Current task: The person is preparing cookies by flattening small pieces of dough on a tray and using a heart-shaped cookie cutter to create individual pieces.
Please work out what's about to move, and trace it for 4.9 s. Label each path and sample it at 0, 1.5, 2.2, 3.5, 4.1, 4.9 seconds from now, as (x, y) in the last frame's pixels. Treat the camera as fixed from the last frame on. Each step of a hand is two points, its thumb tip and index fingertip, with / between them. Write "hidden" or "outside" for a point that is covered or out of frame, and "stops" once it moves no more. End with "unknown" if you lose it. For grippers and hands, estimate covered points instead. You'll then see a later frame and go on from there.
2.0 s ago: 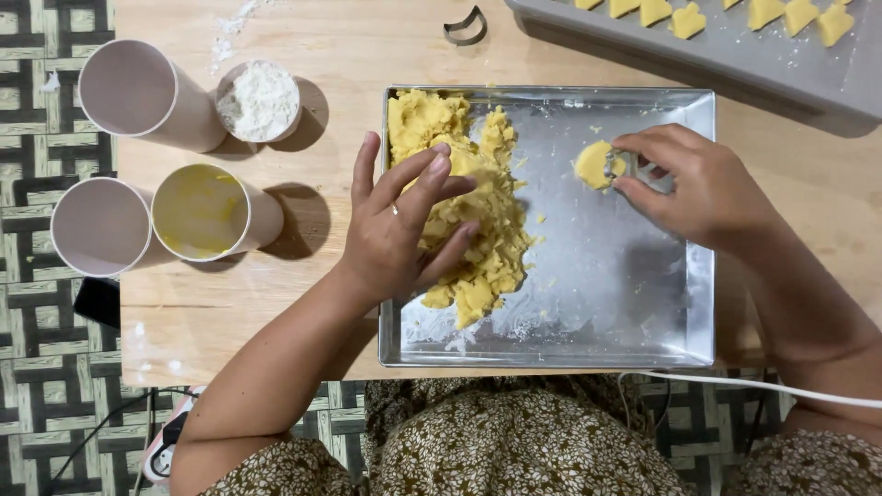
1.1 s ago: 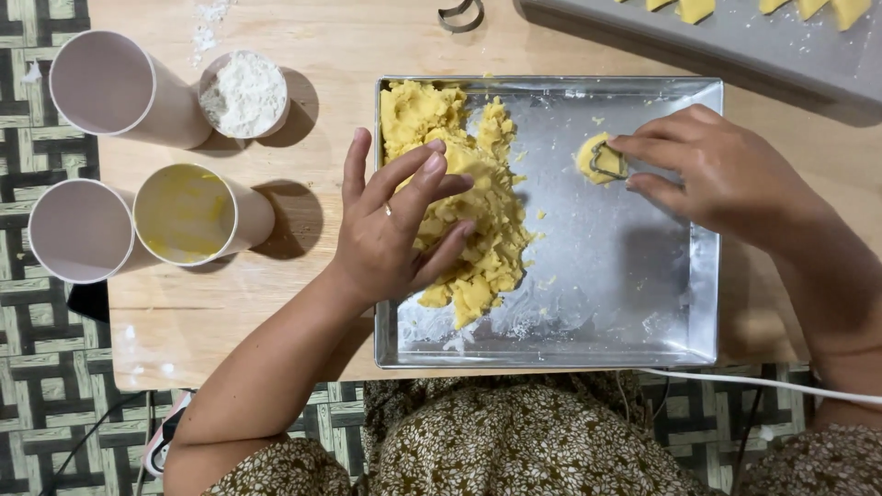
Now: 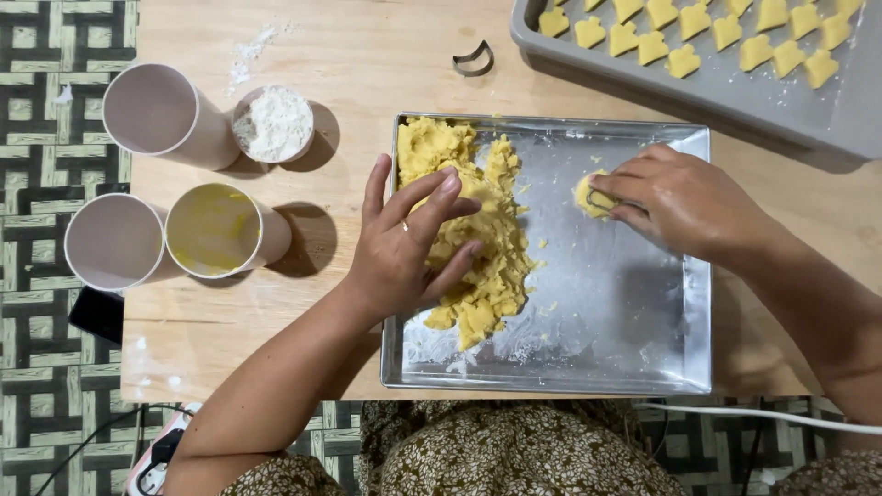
metal heart-shaped cookie cutter: (601, 197) (604, 195) (604, 189) (579, 192) hidden hidden
yellow dough cookie piece: (594, 196) (594, 196) (594, 196) (572, 192) (578, 190) hidden
left hand: (476, 237)/(452, 187) (471, 223)/(445, 155) (470, 220)/(441, 150) (444, 191)/(404, 120) stops
right hand: (614, 214)/(593, 182) (620, 213)/(592, 177) (620, 191)/(601, 168) (557, 202)/(547, 170) (560, 191)/(555, 150) (570, 234)/(542, 177)

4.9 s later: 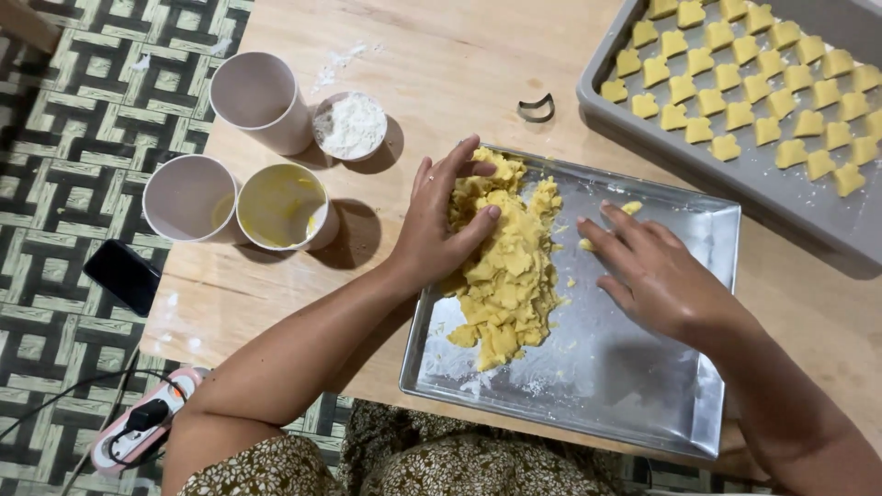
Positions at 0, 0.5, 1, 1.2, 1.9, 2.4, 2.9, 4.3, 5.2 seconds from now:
yellow dough scrap: hidden hidden (642, 309) (642, 309) (649, 269) hidden hidden hidden hidden
right hand: (600, 279)/(582, 221) (600, 297)/(575, 252) (681, 301)/(666, 278) (670, 321)/(660, 286) (663, 275)/(651, 273) (626, 234)/(614, 204) (614, 254)/(597, 226) (594, 223)/(550, 202) (630, 264)/(631, 232)

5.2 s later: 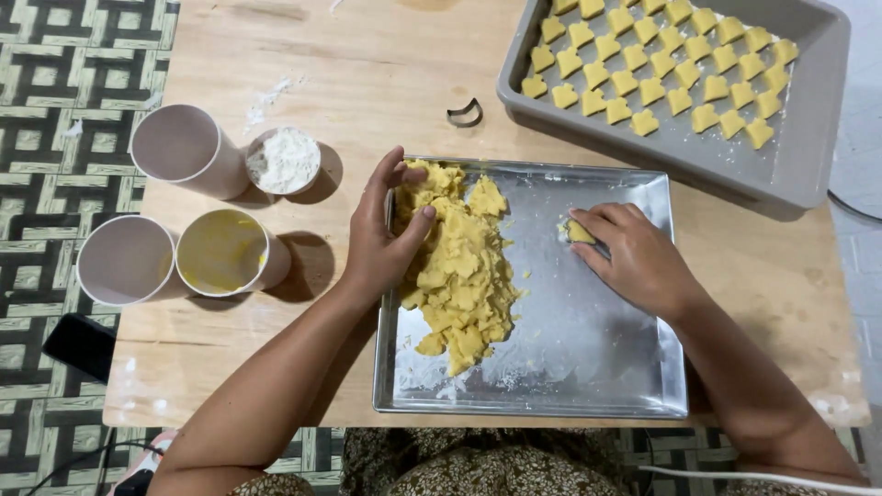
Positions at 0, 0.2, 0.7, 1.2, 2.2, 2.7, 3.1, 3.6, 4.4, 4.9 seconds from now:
metal heart-shaped cookie cutter: (580, 231) (580, 232) (581, 235) (577, 244) (561, 271) (555, 270) (551, 268) (550, 276) hidden hidden
yellow dough cookie piece: (580, 231) (580, 232) (581, 235) (577, 244) hidden hidden (552, 268) (550, 277) hidden hidden
left hand: (431, 211)/(400, 149) (428, 208)/(396, 146) (433, 212)/(402, 152) (429, 207)/(401, 152) (580, 317)/(575, 224) (555, 286)/(567, 245) (554, 286)/(562, 227) (557, 286)/(570, 232) (557, 280)/(578, 248) (559, 282)/(580, 250)
right hand: (576, 249)/(572, 218) (576, 247)/(575, 221) (577, 250)/(576, 223) (569, 258)/(571, 227) (569, 273)/(550, 232) (544, 284)/(547, 238) (572, 255)/(547, 230) (560, 265)/(545, 247) stops

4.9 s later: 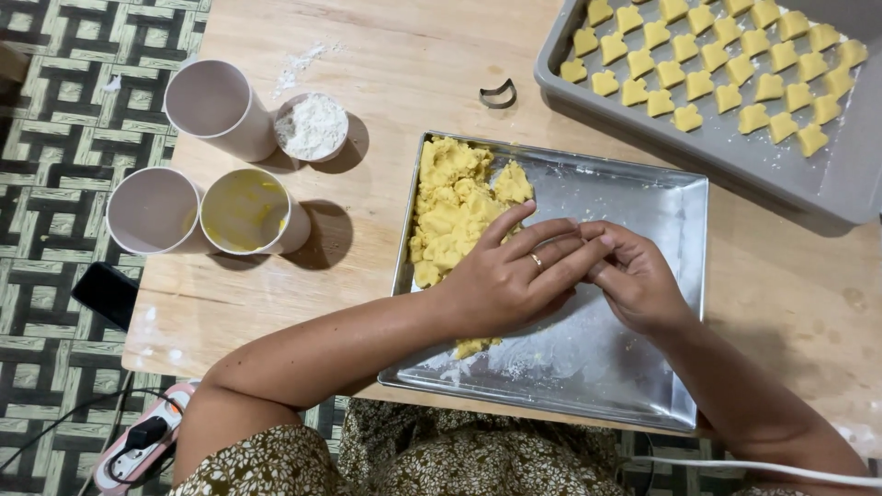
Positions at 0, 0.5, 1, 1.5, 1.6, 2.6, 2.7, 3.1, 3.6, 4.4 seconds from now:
yellow dough cookie piece: hidden hidden hidden hidden hidden (596, 235) (669, 206) (756, 122) (722, 130) (718, 128)
left hand: (579, 276)/(605, 244) (576, 277)/(606, 246) (575, 278)/(600, 246) (577, 278)/(601, 249) (576, 277)/(601, 248) (568, 293)/(577, 232) (566, 297)/(575, 235) (560, 299)/(565, 244) (562, 296)/(569, 246) (566, 297)/(574, 249)
right hand: (580, 258)/(563, 235) (581, 261)/(566, 236) (577, 278)/(564, 241) (572, 277)/(560, 240) (573, 272)/(559, 243) (604, 232)/(576, 215) (663, 214)/(646, 185) (747, 124)/(748, 110) (714, 130)/(728, 118) (729, 129)/(727, 120)

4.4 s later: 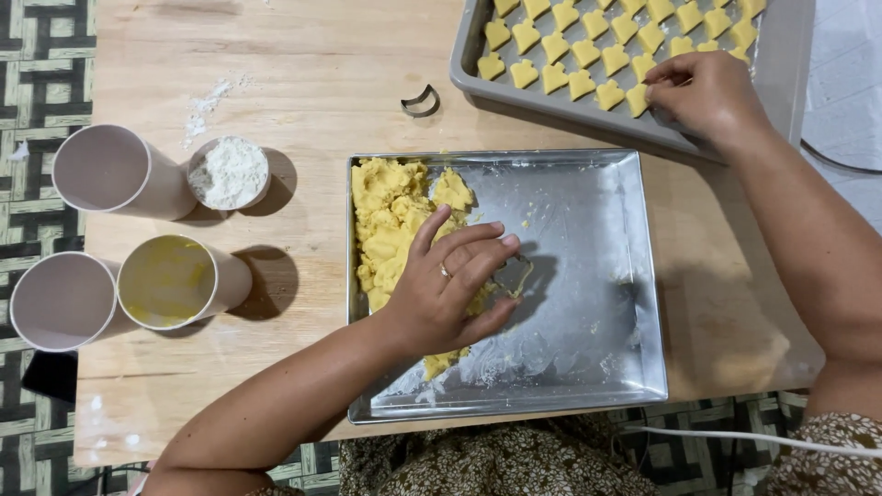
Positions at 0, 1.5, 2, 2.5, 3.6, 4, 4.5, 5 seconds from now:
metal heart-shaped cookie cutter: (510, 274) (387, 199) stops
yellow dough cookie piece: (638, 98) (663, 90) stops
small yellow dough lump: hidden (446, 204) (456, 202) (467, 201) (478, 211) (568, 206) (531, 246) (538, 226)
left hand: (519, 296)/(514, 250) (409, 218)/(349, 151) stops
right hand: (651, 94)/(649, 85) (452, 212)/(445, 190) (462, 215)/(463, 199) (463, 223)/(457, 173) (480, 227)/(473, 210) (570, 209)/(562, 202) (539, 256)/(523, 238) (554, 242)/(539, 227)

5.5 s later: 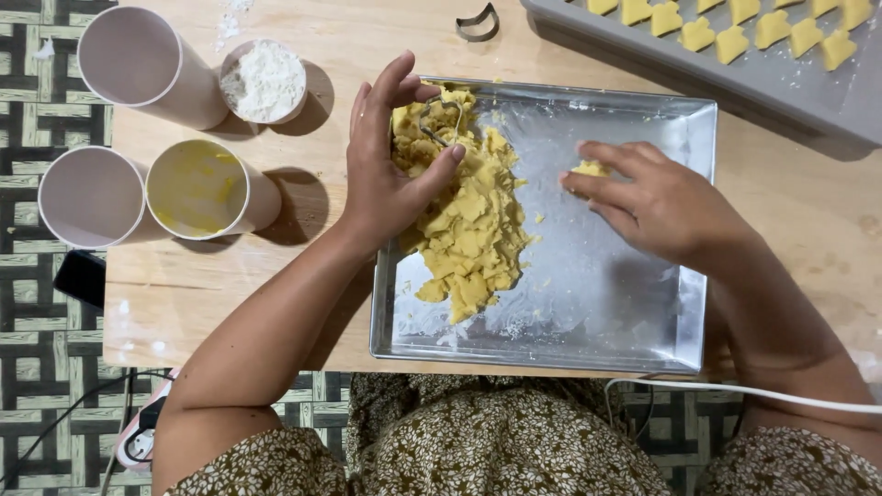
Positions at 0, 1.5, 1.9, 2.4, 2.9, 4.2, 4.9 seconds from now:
right hand: (593, 202)/(563, 183) (591, 208)/(610, 136) (576, 214)/(592, 136) (581, 205)/(569, 182) (592, 216)/(592, 154) (594, 240)/(602, 159) (570, 257)/(570, 176)

